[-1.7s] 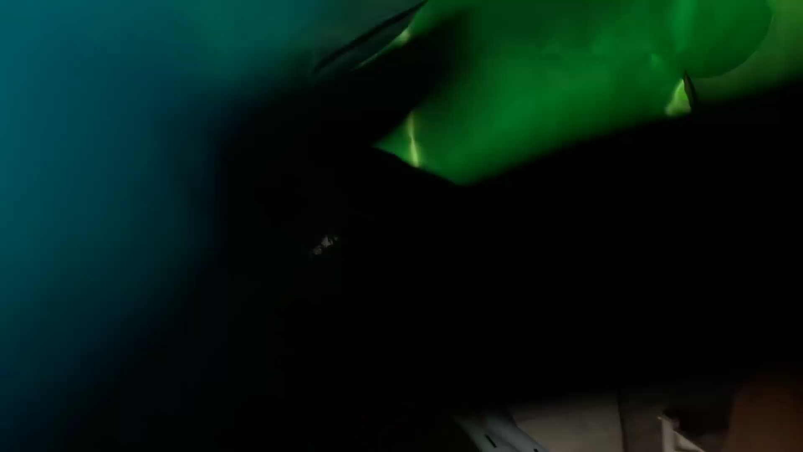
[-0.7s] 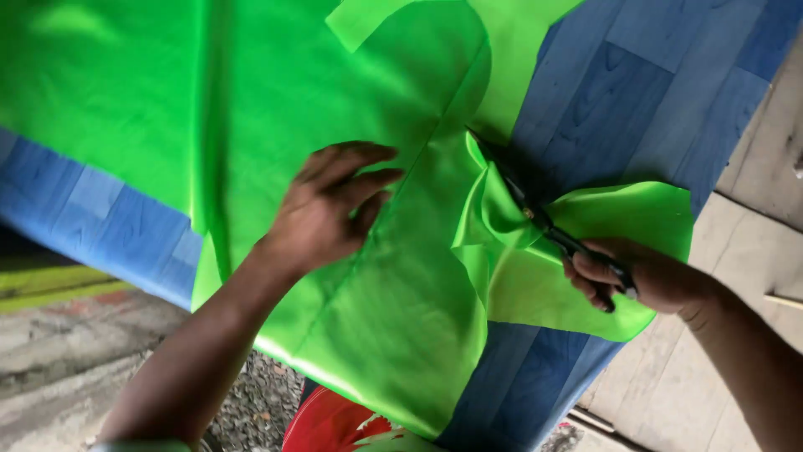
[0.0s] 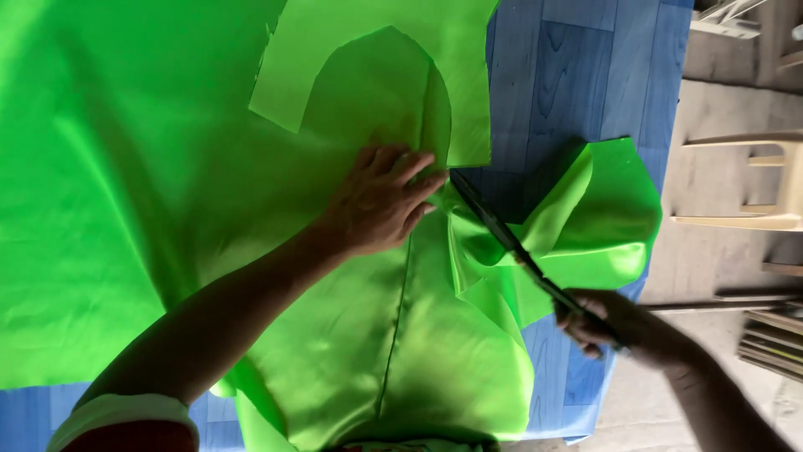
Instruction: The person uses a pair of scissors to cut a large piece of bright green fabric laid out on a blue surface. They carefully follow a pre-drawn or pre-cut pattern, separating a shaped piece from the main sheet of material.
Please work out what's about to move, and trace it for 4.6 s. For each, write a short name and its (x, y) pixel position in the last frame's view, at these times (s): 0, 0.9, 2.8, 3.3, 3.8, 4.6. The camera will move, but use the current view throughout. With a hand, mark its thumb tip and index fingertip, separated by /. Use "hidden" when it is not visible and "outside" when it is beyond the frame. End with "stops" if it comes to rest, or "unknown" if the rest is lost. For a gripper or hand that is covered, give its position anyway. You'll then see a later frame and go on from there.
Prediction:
black-handled tailor's scissors: (524, 260) (561, 193) hidden (424, 258) (425, 235) (449, 213)
left hand: (426, 208)/(444, 173) (435, 216)/(444, 187) (411, 197)/(429, 157) stops
right hand: (573, 326)/(561, 330) (615, 236)/(630, 220) unknown

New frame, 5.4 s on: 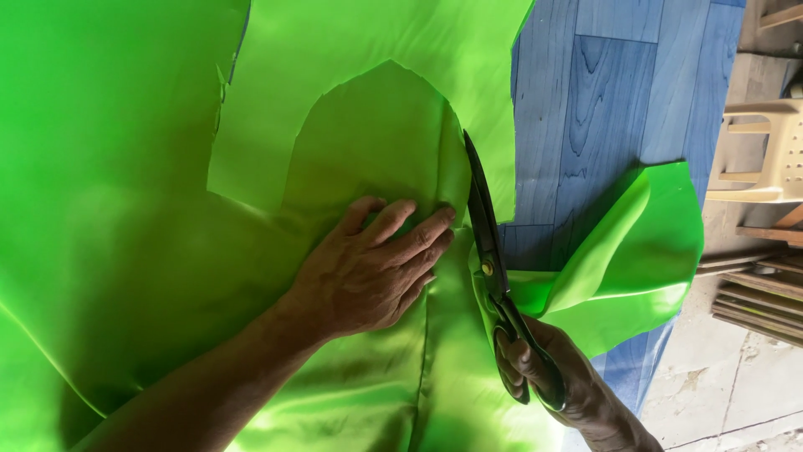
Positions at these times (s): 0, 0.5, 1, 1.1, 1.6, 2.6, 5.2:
black-handled tailor's scissors: (492, 269) (509, 245) (514, 216) (515, 214) (532, 187) (527, 151) outside
large bright green satin sheet: (207, 257) (207, 257) (207, 257) (207, 257) (207, 257) (207, 257) (300, 329)
left hand: (432, 281)/(448, 234) (429, 287)/(447, 238) (426, 290)/(448, 240) (426, 290)/(448, 240) (425, 296)/(448, 240) (427, 297)/(453, 241) (581, 267)/(520, 216)
right hand: (522, 352)/(501, 361) (540, 324)/(543, 339) (557, 292)/(565, 309) (558, 287)/(570, 305) (574, 253)/(595, 268) (575, 216)/(599, 223) outside

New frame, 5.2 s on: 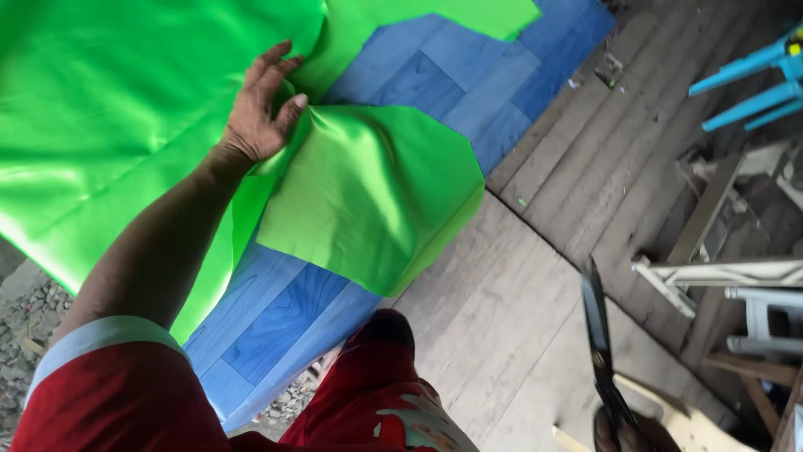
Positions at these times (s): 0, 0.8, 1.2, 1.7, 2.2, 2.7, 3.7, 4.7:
black-handled tailor's scissors: (602, 362) (422, 7) outside (382, 3) (384, 7) (376, 2) outside outside
large bright green satin sheet: (151, 113) (160, 143) (152, 136) (170, 141) (182, 135) (191, 139) (201, 136) (199, 130)
left hand: (302, 102)/(298, 58) (319, 32)/(306, 17) (298, 23)/(292, 22) (302, 23)/(299, 16) (307, 22)/(312, 2) (311, 26)/(314, 13) stops
right hand: (621, 405)/(598, 399) (463, 12)/(466, 55) outside/(451, 31) outside/(443, 26) outside/(444, 26) outside/(437, 21) outside outside

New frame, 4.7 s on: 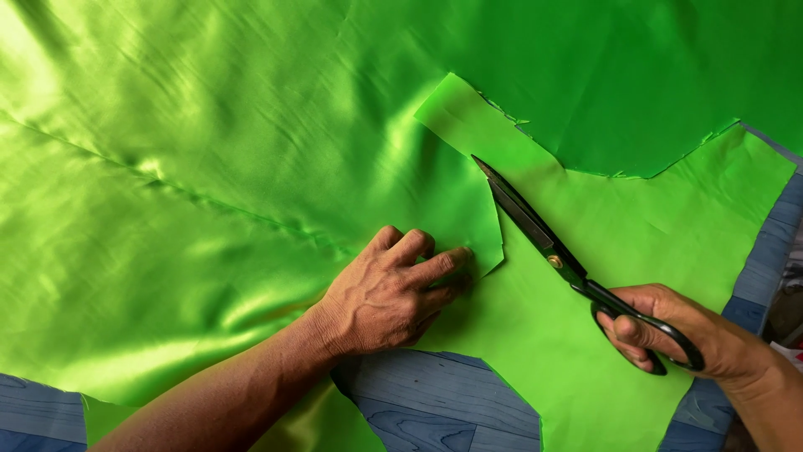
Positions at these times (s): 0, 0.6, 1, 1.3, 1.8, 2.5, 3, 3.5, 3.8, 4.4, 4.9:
black-handled tailor's scissors: (560, 260) (562, 239) (557, 229) (547, 217) (535, 207) (531, 204) (527, 198) (527, 196) (524, 199) (483, 265) (394, 253)
large bright green satin sheet: (276, 163) (269, 162) (264, 162) (264, 164) (264, 165) (264, 164) (260, 164) (257, 167) (254, 167) (230, 139) (190, 85)
left hand: (447, 290)/(465, 283) (444, 292)/(462, 286) (444, 292)/(462, 286) (442, 293)/(462, 287) (444, 293)/(457, 288) (446, 296)/(456, 291) (446, 299)/(454, 293) (447, 297)/(457, 289) (446, 298)/(457, 289) (396, 165)/(409, 152) (291, 117)/(304, 109)
right hand: (619, 325)/(619, 343) (637, 296)/(623, 314) (620, 289)/(625, 301) (611, 274)/(619, 285) (605, 262)/(600, 283) (587, 262)/(603, 279) (581, 257)/(596, 272) (574, 260)/(598, 269) (566, 262)/(596, 270) (509, 299)/(499, 331) (386, 289)/(366, 315)

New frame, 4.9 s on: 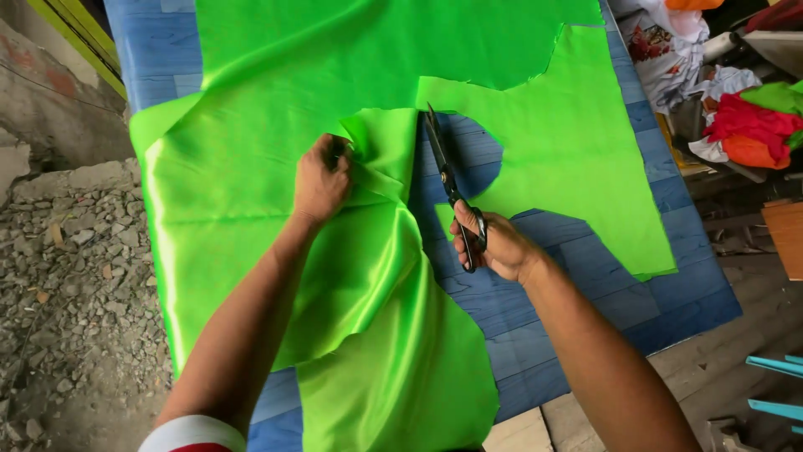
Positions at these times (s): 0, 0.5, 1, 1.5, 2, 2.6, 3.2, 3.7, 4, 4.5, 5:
black-handled tailor's scissors: (448, 182) (428, 178) (457, 172) (492, 134) (489, 127) (491, 124) (470, 170) (424, 181) (417, 168) (407, 161) (407, 164)
large bright green satin sheet: (282, 169) (277, 144) (273, 143) (288, 133) (292, 133) (296, 132) (295, 132) (279, 146) (270, 148) (266, 162) (266, 162)
left hand: (347, 153)/(348, 147) (340, 166)/(346, 136) (338, 167)/(354, 160) (342, 177)/(361, 167) (342, 186)/(365, 172) (346, 186)/(369, 171) (343, 179)/(353, 172) (334, 172)/(340, 164) (330, 155)/(331, 136) (326, 154)/(314, 125) (329, 155)/(317, 124)
right hand: (458, 200)/(453, 232) (435, 200)/(425, 233) (481, 190)/(480, 219) (535, 149)/(540, 158) (530, 145)/(546, 142) (533, 147)/(549, 138) (509, 198)/(505, 216) (439, 208)/(421, 235) (417, 192)/(408, 220) (402, 188)/(399, 216) (402, 190)/(399, 220)

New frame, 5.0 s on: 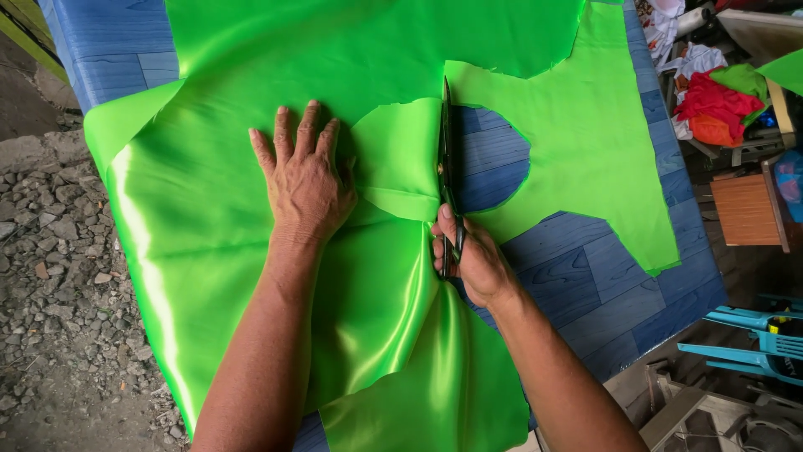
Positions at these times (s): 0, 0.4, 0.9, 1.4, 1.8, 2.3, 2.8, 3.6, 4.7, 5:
black-handled tailor's scissors: (444, 172) (444, 170) (445, 170) (445, 153) (444, 155) (445, 155) (448, 156) (448, 153) (588, 236) (612, 173)
large bright green satin sheet: (276, 169) (276, 169) (276, 169) (276, 169) (276, 169) (276, 169) (276, 169) (276, 169) (311, 154) (334, 186)
left hand: (351, 160)/(335, 122) (351, 162)/(336, 122) (352, 163)/(336, 123) (354, 165)/(338, 126) (354, 165)/(338, 126) (353, 165)/(338, 125) (353, 165)/(338, 125) (353, 163)/(340, 125) (396, 149)/(390, 108) (483, 133)/(475, 91)
right hand: (442, 204)/(431, 233) (439, 204)/(431, 232) (442, 202)/(435, 231) (443, 178)/(432, 212) (439, 179)/(431, 211) (441, 179)/(432, 209) (449, 177)/(437, 212) (445, 176)/(440, 209) (619, 279)/(591, 300) (654, 211)/(630, 233)

